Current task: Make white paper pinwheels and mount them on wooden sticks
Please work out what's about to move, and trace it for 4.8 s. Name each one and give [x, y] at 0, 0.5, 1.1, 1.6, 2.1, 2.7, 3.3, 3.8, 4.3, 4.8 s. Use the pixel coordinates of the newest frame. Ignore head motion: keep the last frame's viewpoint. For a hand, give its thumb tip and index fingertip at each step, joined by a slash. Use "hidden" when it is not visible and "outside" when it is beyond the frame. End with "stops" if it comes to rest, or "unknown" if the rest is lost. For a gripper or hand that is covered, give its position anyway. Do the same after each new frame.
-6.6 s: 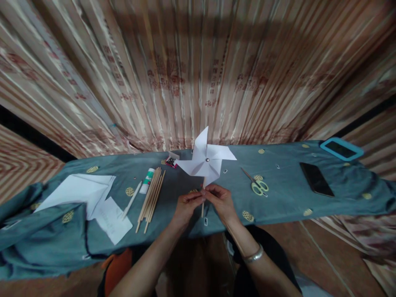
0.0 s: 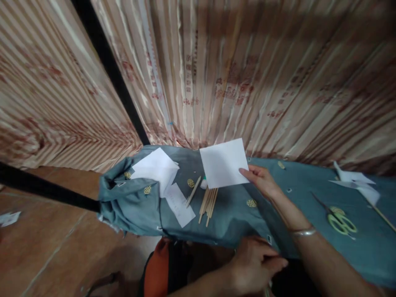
square white paper sheet: [225, 163] [265, 217] [265, 208] [258, 206] [257, 207] [257, 206] [260, 208] [262, 207] [279, 207] [260, 211]
left hand: [290, 267]/[281, 279] [241, 221]/[256, 215] [253, 212]/[255, 207] [262, 244]/[263, 221] [261, 245]/[260, 220] [261, 245]/[260, 219] [260, 242]/[259, 220] [259, 239]/[262, 215] [265, 229]/[279, 214] [261, 224]/[263, 227]
right hand: [238, 169]/[234, 172] [282, 214]/[274, 218] [283, 219]/[275, 213] [272, 207]/[270, 209] [273, 207]/[271, 207] [264, 213]/[266, 199] [298, 227]/[298, 210] [285, 222]/[281, 218] [301, 226]/[298, 227] [283, 231]/[268, 215]

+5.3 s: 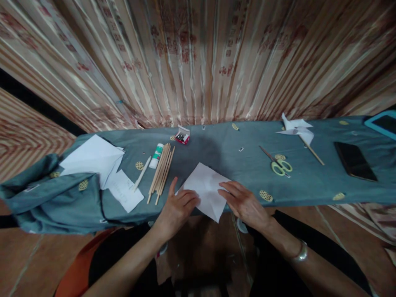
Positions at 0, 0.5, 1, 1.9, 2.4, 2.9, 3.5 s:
square white paper sheet: [207, 190] [206, 181] [202, 178] stops
left hand: [195, 202]/[201, 202] [190, 187]/[192, 182] [211, 213]/[214, 193] [213, 213]/[211, 188] stops
right hand: [226, 197]/[218, 194] [224, 186]/[221, 179] [221, 180]/[218, 175] [222, 178]/[220, 172] [221, 179]/[219, 171] [212, 185]/[213, 170] [213, 185]/[213, 170]

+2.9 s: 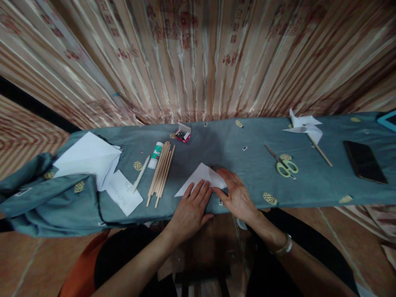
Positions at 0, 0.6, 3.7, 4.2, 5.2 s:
square white paper sheet: [202, 179] [203, 179] [202, 168] [205, 174] [201, 173]
left hand: [215, 216]/[212, 190] [213, 215]/[212, 188] [142, 208]/[162, 217] [197, 189]/[203, 179] [191, 180]/[192, 172]
right hand: [215, 187]/[215, 171] [215, 187]/[215, 171] [216, 176]/[216, 175] [223, 189]/[216, 187] [247, 169]/[240, 164]

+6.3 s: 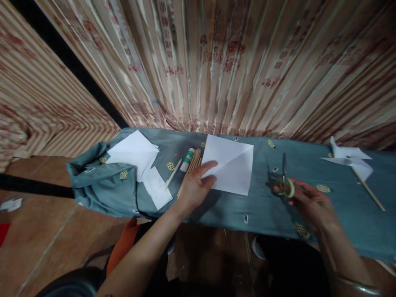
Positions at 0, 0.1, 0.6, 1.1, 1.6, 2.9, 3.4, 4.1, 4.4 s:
square white paper sheet: [226, 165] [220, 158] [211, 151] [219, 156] [220, 157] [224, 160] [228, 162] [230, 164] [232, 167]
green-handled scissors: [284, 179] [269, 179] [249, 199] [252, 202] [251, 204] [250, 202] stops
left hand: [213, 177]/[217, 164] [207, 171]/[209, 158] [203, 164]/[200, 152] [209, 168]/[209, 156] [210, 169]/[210, 156] [215, 173]/[213, 159] [217, 175]/[216, 161] [220, 177]/[218, 164] [222, 180]/[221, 166]
right hand: [283, 187]/[284, 181] [272, 187]/[268, 180] [248, 212]/[237, 192] [254, 218]/[239, 197] [255, 218]/[238, 200] [251, 218]/[238, 202] [252, 217]/[239, 205] [250, 215]/[246, 211] [252, 215]/[245, 211]

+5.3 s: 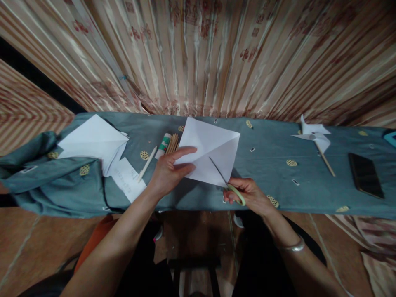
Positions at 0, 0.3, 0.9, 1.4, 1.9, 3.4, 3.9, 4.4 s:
square white paper sheet: [207, 151] [207, 151] [195, 144] [222, 179] [226, 158] hidden [200, 136] [200, 137]
green-handled scissors: [227, 183] [227, 183] [237, 188] [256, 157] [265, 155] [217, 193] stops
left hand: [196, 166]/[196, 151] [196, 166]/[196, 151] [185, 157]/[183, 143] [207, 183]/[216, 163] [198, 153]/[200, 143] unknown
right hand: [223, 195]/[220, 193] [223, 195]/[221, 194] [238, 202]/[228, 190] [246, 171]/[244, 155] [248, 163]/[251, 155] [211, 205]/[206, 196] [212, 203]/[209, 195] [212, 203]/[209, 194]

